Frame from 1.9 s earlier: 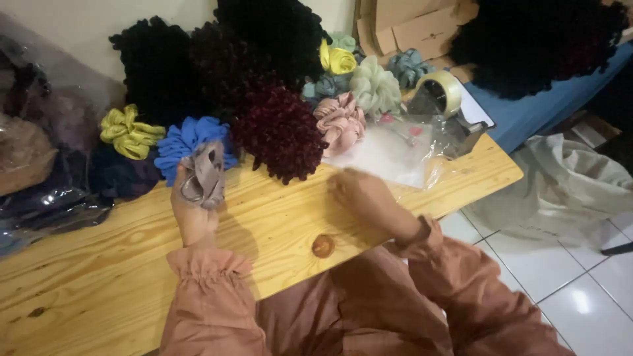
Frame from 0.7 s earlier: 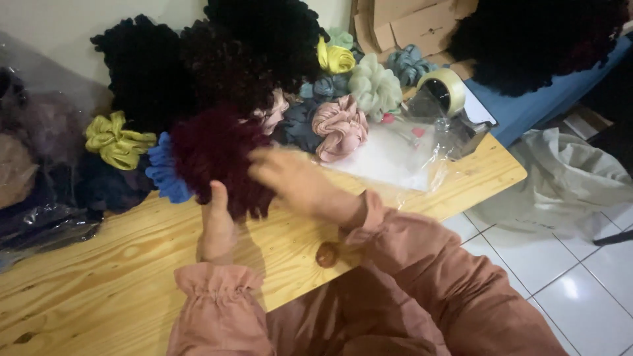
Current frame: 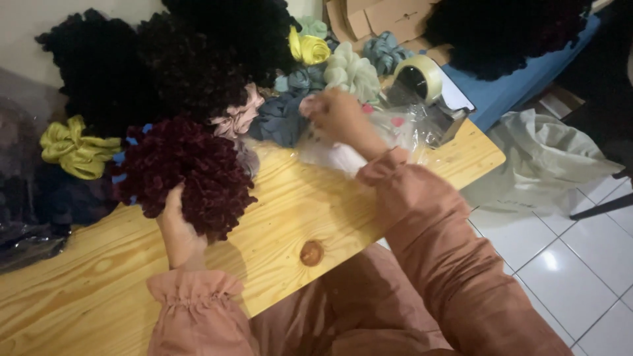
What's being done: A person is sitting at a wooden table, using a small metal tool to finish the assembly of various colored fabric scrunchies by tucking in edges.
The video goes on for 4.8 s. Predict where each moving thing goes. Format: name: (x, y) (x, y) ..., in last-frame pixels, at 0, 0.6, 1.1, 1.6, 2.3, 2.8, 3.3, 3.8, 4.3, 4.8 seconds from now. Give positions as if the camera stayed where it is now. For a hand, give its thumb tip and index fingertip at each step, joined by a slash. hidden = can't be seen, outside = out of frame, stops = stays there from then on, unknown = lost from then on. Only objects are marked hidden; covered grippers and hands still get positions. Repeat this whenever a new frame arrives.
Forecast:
burgundy ruffled scrunchie: (187, 175) (181, 174) (183, 173) (182, 175) (211, 156) (245, 162) (255, 168) (242, 162) (247, 161) (230, 158)
pink satin scrunchie: (315, 106) (282, 118) stops
small metal thread snips: hidden hidden hidden (316, 120) (280, 89) (268, 138) (270, 140) (266, 141) (268, 130) (250, 151)
left hand: (182, 178)/(189, 166) (183, 169)/(187, 176) (182, 173)/(184, 178) (182, 173)/(185, 178) (202, 156)/(208, 155) (216, 144)/(230, 159) (234, 160)/(211, 138) (237, 154)/(219, 145) (238, 175)/(227, 122) (219, 153)/(217, 129)
right hand: (308, 121)/(310, 110) (317, 111)/(316, 105) (324, 131)/(329, 117) (317, 124)/(322, 125) (291, 98)/(282, 101) (250, 141)/(252, 135) (250, 146)/(239, 134) (252, 153)/(235, 128) (259, 134)/(243, 111) (255, 154)/(232, 145)

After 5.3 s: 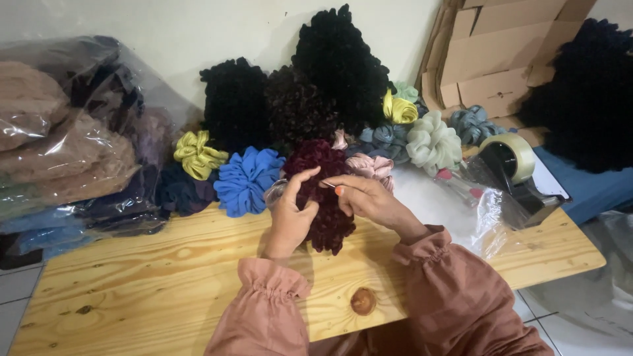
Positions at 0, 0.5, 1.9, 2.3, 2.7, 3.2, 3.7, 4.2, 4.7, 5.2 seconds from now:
burgundy ruffled scrunchie: (320, 195) (319, 192) (323, 198) (319, 195) (319, 194) (319, 193) (326, 200) (326, 198) (327, 202) (339, 213)
small metal thread snips: (332, 187) (334, 189) (333, 186) (348, 181) (334, 186) (336, 190) (340, 182) stops
left hand: (316, 201)/(320, 165) (309, 198)/(310, 171) (318, 191)/(304, 186) (311, 200)/(302, 181) (316, 202)/(314, 187) (316, 201)/(313, 190) (324, 204)/(317, 163) (323, 200)/(314, 188) (326, 189)/(301, 162) (326, 197)/(313, 174)
right hand: (340, 189)/(322, 182) (340, 189)/(325, 180) (341, 188)/(326, 183) (355, 183)/(338, 176) (342, 188)/(326, 181) (342, 188)/(325, 184) (347, 183)/(329, 178) (349, 183)/(333, 174) (346, 182)/(333, 163) (346, 181)/(332, 172)

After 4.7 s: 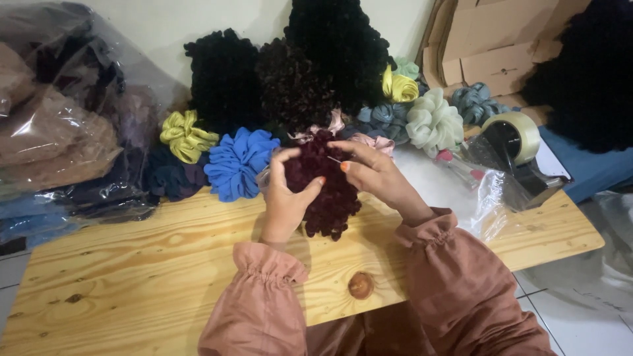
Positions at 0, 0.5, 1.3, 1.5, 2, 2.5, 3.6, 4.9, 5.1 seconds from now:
burgundy ruffled scrunchie: (323, 185) (336, 197) (305, 166) (310, 165) (308, 169) (301, 167) (306, 165) (316, 167) (313, 167)
small metal thread snips: (337, 160) (338, 160) (334, 184) (341, 167) (344, 166) (330, 178) (344, 166) (332, 174) (332, 179)
left hand: (322, 172)/(296, 143) (322, 180)/(308, 156) (291, 165)/(292, 154) (312, 179)/(297, 147) (301, 184)/(291, 151) (305, 179)/(292, 156) (296, 183)/(290, 150) (310, 189)/(306, 160) (306, 186)/(302, 159)
right hand: (344, 164)/(329, 144) (344, 163)/(329, 154) (338, 183)/(319, 167) (346, 169)/(325, 152) (352, 168)/(336, 155) (338, 180)/(321, 171) (348, 166)/(331, 156) (340, 177)/(326, 168) (341, 182)/(324, 171)

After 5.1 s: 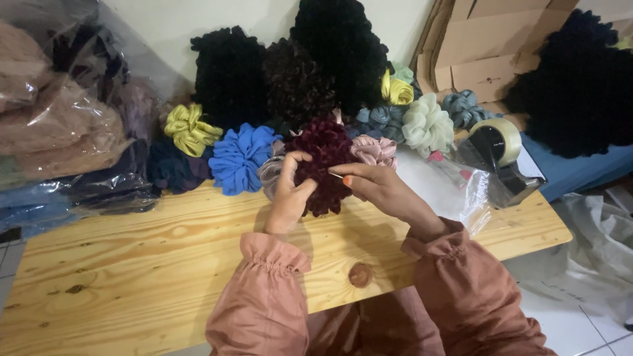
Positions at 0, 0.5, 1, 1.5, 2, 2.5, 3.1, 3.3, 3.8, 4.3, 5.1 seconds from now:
burgundy ruffled scrunchie: (320, 164) (324, 166) (324, 168) (330, 171) (330, 173) (330, 173) (327, 173) (326, 174) (335, 180) stops
small metal thread snips: (339, 176) (336, 186) (343, 180) (344, 175) (346, 179) (349, 178) (345, 183) (341, 192) (344, 176) (352, 177) (352, 183)
left hand: (312, 182)/(308, 157) (318, 184)/(312, 150) (321, 176)/(308, 162) (329, 189)/(327, 174) (330, 177)/(321, 171) (323, 182)/(313, 169) (318, 182)/(317, 145) (315, 165)/(316, 171) (337, 185)/(323, 177) (327, 182)/(325, 166) (331, 181)/(317, 175)
right hand: (348, 178)/(332, 168) (345, 189)/(334, 173) (350, 181)/(334, 173) (356, 177)/(339, 167) (354, 182)/(338, 174) (359, 181)/(342, 169) (354, 186)/(343, 164) (352, 194)/(336, 173) (354, 179)/(341, 172) (362, 183)/(350, 169) (363, 185)/(345, 169)

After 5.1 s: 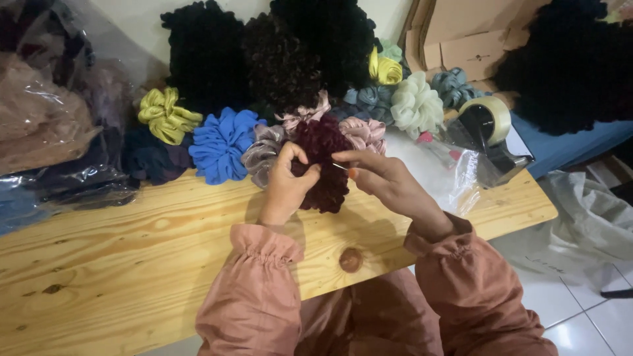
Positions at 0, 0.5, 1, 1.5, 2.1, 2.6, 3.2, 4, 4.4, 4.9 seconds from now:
small metal thread snips: (341, 167) (335, 167) (339, 160) (335, 186) (346, 159) (348, 160) (337, 156) (353, 153) (330, 180) (326, 175)
left hand: (319, 166)/(304, 159) (322, 168)/(309, 160) (323, 169)/(305, 149) (310, 155)/(297, 146) (317, 174)/(302, 139) (314, 173)/(315, 147) (328, 170)/(310, 175) (309, 163)/(294, 141) (311, 162)/(297, 138) (303, 152)/(294, 146)
right hand: (352, 169)/(333, 152) (343, 167)/(328, 160) (345, 164)/(337, 140) (334, 193)/(321, 175) (360, 162)/(343, 152) (355, 163)/(342, 155) (346, 156)/(330, 152) (362, 158)/(346, 141) (338, 180)/(321, 159) (335, 176)/(317, 158)

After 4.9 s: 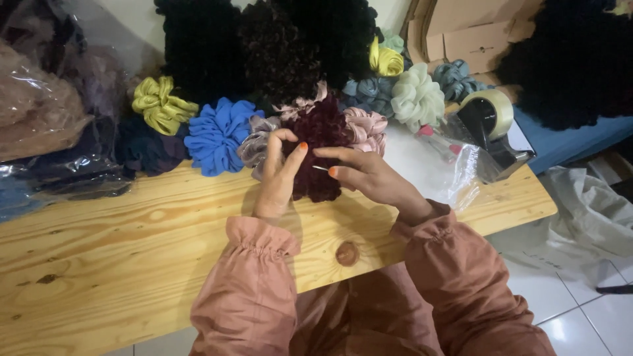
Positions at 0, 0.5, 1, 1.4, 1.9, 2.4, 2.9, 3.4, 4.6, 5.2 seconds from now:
burgundy ruffled scrunchie: (318, 147) (319, 153) (318, 150) (320, 151) (318, 151) (316, 148) (316, 148) (313, 141) (304, 140) (303, 141)
small metal thread snips: (323, 168) (332, 153) (338, 154) (333, 149) (338, 152) (332, 159) (326, 148) (324, 142) stops
left hand: (300, 144)/(291, 138) (312, 158)/(295, 141) (307, 159)/(298, 135) (314, 160)/(311, 151) (318, 154)/(314, 129) (319, 156)/(303, 151) (324, 157)/(308, 156) (302, 152)/(281, 103) (312, 158)/(299, 154) (286, 146)/(279, 129)
right hand: (333, 169)/(314, 151) (344, 157)/(327, 148) (350, 157)/(328, 146) (343, 151)/(327, 143) (349, 157)/(334, 134) (341, 160)/(322, 145) (334, 150)/(320, 143) (334, 148)/(320, 132) (331, 141)/(312, 133) (333, 141)/(315, 134)

